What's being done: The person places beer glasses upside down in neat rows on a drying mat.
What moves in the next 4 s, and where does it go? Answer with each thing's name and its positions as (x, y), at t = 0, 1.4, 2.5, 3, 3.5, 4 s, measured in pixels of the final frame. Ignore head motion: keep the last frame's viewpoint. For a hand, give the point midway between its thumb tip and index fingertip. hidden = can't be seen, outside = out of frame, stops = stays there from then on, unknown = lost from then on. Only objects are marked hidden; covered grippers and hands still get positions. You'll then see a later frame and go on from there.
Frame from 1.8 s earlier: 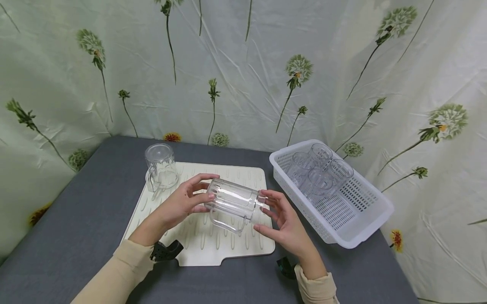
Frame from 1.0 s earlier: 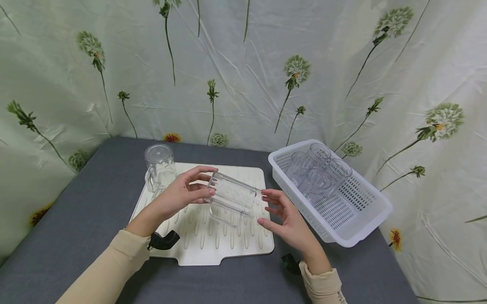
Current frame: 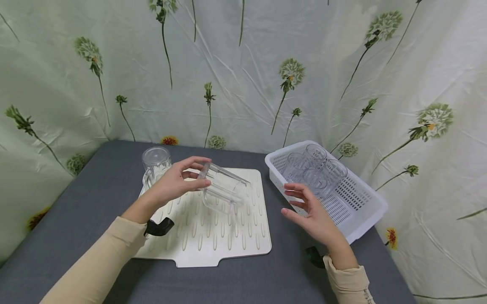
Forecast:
clear glass beer mug: (224, 186) (212, 175) (204, 170) (201, 168) stops
left hand: (208, 172) (205, 164) (200, 158) (199, 156) unknown
right hand: (282, 199) (317, 192) (327, 190) (324, 187) (321, 184) (320, 183)

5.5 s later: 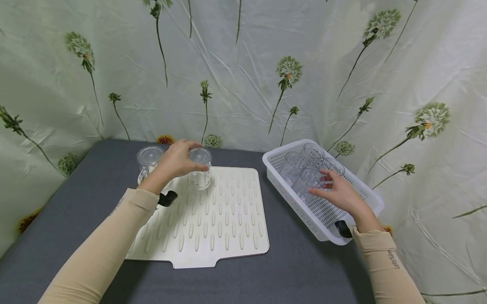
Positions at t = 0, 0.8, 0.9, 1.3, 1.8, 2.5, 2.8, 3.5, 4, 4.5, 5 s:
clear glass beer mug: (309, 183) (309, 183) (308, 183) (308, 182) (309, 184) (311, 186) (312, 188) (315, 189) (317, 188) stops
left hand: (202, 157) (199, 157) (199, 157) (197, 157) (195, 157) (193, 160) (195, 163) (201, 171) (207, 179) (211, 188) (218, 194)
right hand: (313, 180) (309, 179) (308, 179) (308, 179) (310, 181) (313, 184) (314, 185) (320, 185) (324, 184) (330, 182) (334, 180)

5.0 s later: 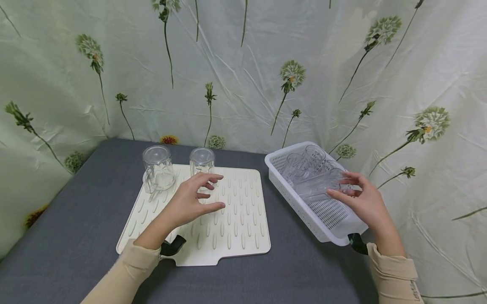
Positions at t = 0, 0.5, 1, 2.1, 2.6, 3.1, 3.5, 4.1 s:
clear glass beer mug: (321, 187) (322, 185) (320, 184) (294, 191) (278, 194) (267, 194) (260, 195) (256, 197)
left hand: (221, 193) (228, 199) (231, 199) stops
right hand: (335, 181) (341, 181) (341, 181) (318, 185) (300, 188) (287, 188) (280, 189) (274, 191)

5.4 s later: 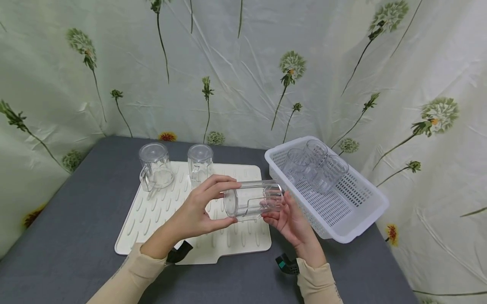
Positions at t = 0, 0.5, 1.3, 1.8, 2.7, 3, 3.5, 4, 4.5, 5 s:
clear glass beer mug: (253, 199) (254, 200) (249, 194) (250, 189) (247, 179) (245, 176) (243, 171) (242, 168) stops
left hand: (235, 204) (235, 206) (230, 197) (234, 190) (235, 178) (235, 174) (238, 168) (239, 164) (242, 160) (242, 159)
right hand: (274, 193) (272, 195) (264, 197) (265, 199) (276, 199) (281, 198) (297, 192) (312, 187) (326, 183) (334, 181)

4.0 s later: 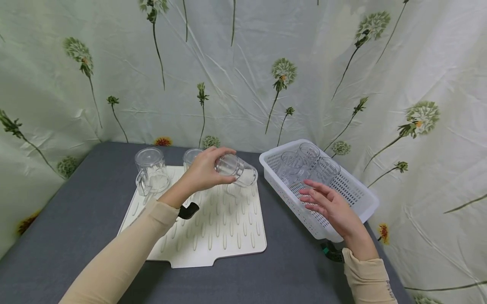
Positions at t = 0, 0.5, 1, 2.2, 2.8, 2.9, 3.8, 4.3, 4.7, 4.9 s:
right hand: (304, 187) (318, 183) (326, 182) (333, 175) (335, 172) (336, 172) (335, 167) (333, 165) stops

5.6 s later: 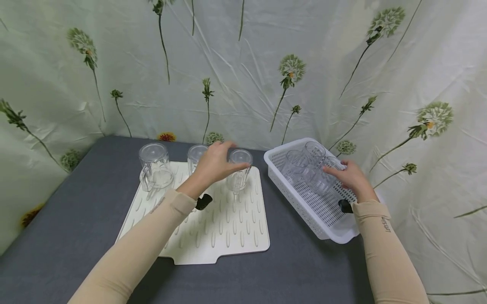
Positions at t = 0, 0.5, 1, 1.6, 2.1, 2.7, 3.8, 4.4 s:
left hand: (240, 156) (235, 158) (229, 163) (219, 173) (208, 188) (206, 194) stops
right hand: (334, 164) (333, 165) (335, 168) (343, 170) (347, 173) (349, 174) (343, 172) (334, 177)

